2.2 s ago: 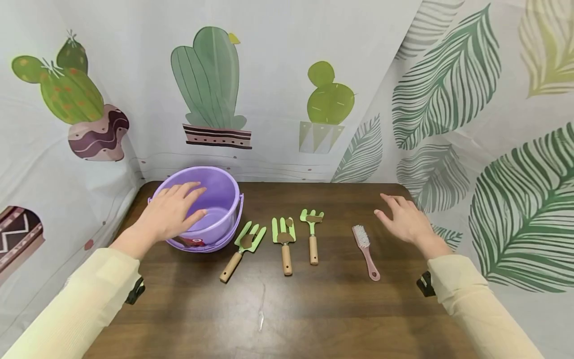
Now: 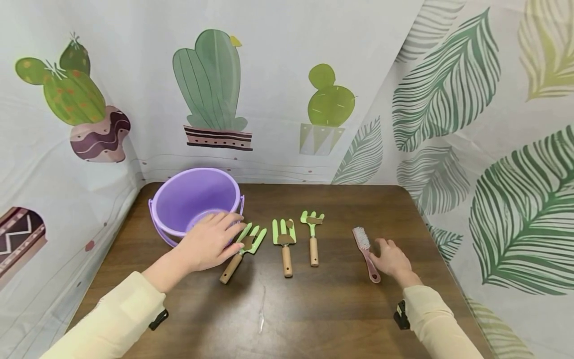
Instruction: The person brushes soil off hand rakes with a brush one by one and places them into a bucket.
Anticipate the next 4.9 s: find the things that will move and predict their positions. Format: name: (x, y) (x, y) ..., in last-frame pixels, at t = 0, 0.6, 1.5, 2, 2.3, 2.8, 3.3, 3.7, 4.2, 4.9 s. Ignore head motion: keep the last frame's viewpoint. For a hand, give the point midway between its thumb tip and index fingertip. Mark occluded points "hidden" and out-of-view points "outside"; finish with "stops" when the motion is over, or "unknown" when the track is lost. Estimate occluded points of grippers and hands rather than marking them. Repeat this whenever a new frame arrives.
left hand: (246, 235) (254, 248) (254, 262) (249, 264) (248, 267) (249, 266) (249, 267) (249, 269) (249, 272) (244, 269)
right hand: (376, 249) (375, 254) (374, 260) (376, 264) (378, 264) (375, 264) (374, 262) (374, 257) (373, 255) (369, 262)

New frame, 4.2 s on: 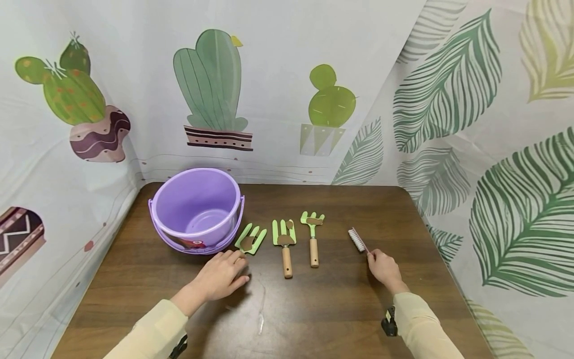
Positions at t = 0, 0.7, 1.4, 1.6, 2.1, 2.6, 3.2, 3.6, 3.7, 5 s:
left hand: (249, 272) (244, 269) (239, 267) (239, 266) (238, 267) (238, 267) (235, 266) stops

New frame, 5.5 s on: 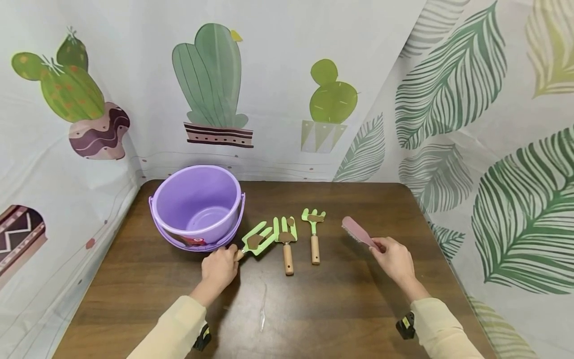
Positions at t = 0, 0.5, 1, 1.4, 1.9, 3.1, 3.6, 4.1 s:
pink scrub brush: (370, 241) (365, 240) (355, 237) (347, 236) (334, 236) (305, 246) stops
green hand fork with wooden handle: (245, 250) (252, 253) (257, 253) (261, 253) (265, 256) (270, 255) stops
left hand: (235, 261) (241, 261) (247, 260) (251, 261) (255, 263) (260, 260) (264, 260) (259, 261)
right hand: (375, 246) (369, 243) (359, 240) (351, 240) (338, 240) (311, 249) stops

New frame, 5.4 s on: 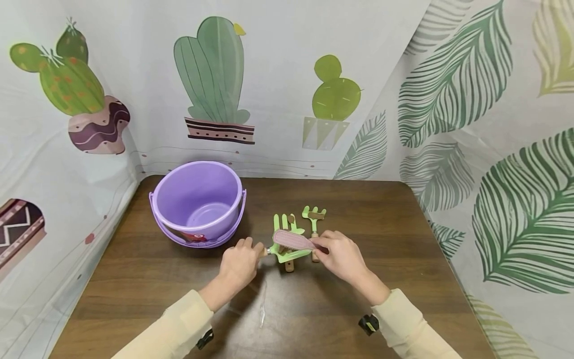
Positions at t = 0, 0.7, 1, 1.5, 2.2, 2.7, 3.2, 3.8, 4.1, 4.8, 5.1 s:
pink scrub brush: (308, 243) (303, 247) (307, 247) (311, 247) (313, 247) (306, 250) (311, 250) (316, 251) (317, 251) (314, 249) (309, 253)

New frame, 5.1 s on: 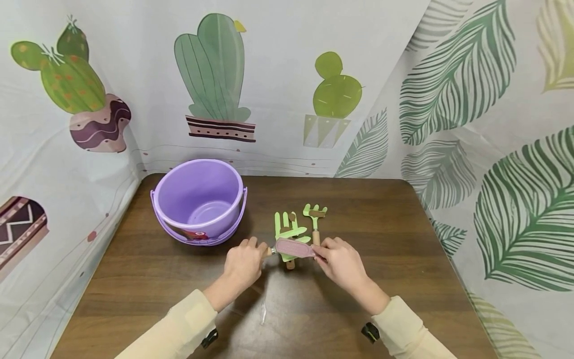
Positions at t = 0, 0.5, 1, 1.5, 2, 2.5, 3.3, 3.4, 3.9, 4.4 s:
pink scrub brush: (310, 251) (314, 251) (334, 243) (336, 243) (331, 241) (316, 251) (328, 249) (331, 248) (336, 245) (338, 241)
green hand fork with wooden handle: (274, 250) (272, 249) (262, 249) (262, 250) (261, 251) (263, 254) (258, 254) stops
left hand: (261, 257) (260, 256) (251, 257) (252, 257) (250, 260) (254, 260) (248, 260) (247, 260) (246, 261) (253, 264)
right hand: (316, 254) (321, 251) (339, 246) (343, 246) (338, 245) (324, 253) (334, 252) (336, 251) (341, 249) (344, 245)

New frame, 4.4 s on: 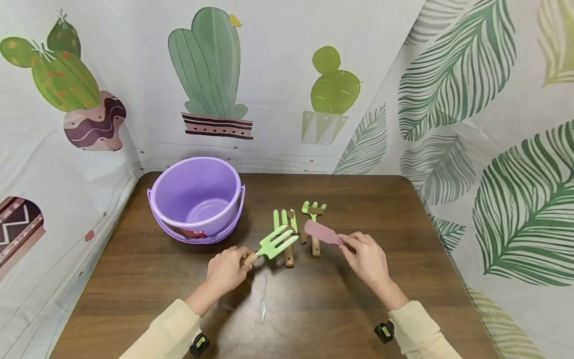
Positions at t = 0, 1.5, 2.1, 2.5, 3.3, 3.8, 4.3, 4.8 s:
pink scrub brush: (337, 238) (337, 235) (331, 234) (315, 233) (311, 236) (316, 238) (320, 239) (313, 240)
green hand fork with wooden handle: (257, 254) (267, 254) (269, 256) (273, 259) (276, 264) stops
left hand: (252, 262) (264, 269) (269, 269) (274, 272) (276, 278) (276, 281) stops
right hand: (343, 243) (341, 239) (335, 237) (321, 237) (316, 239) (322, 241) (326, 240) (320, 243)

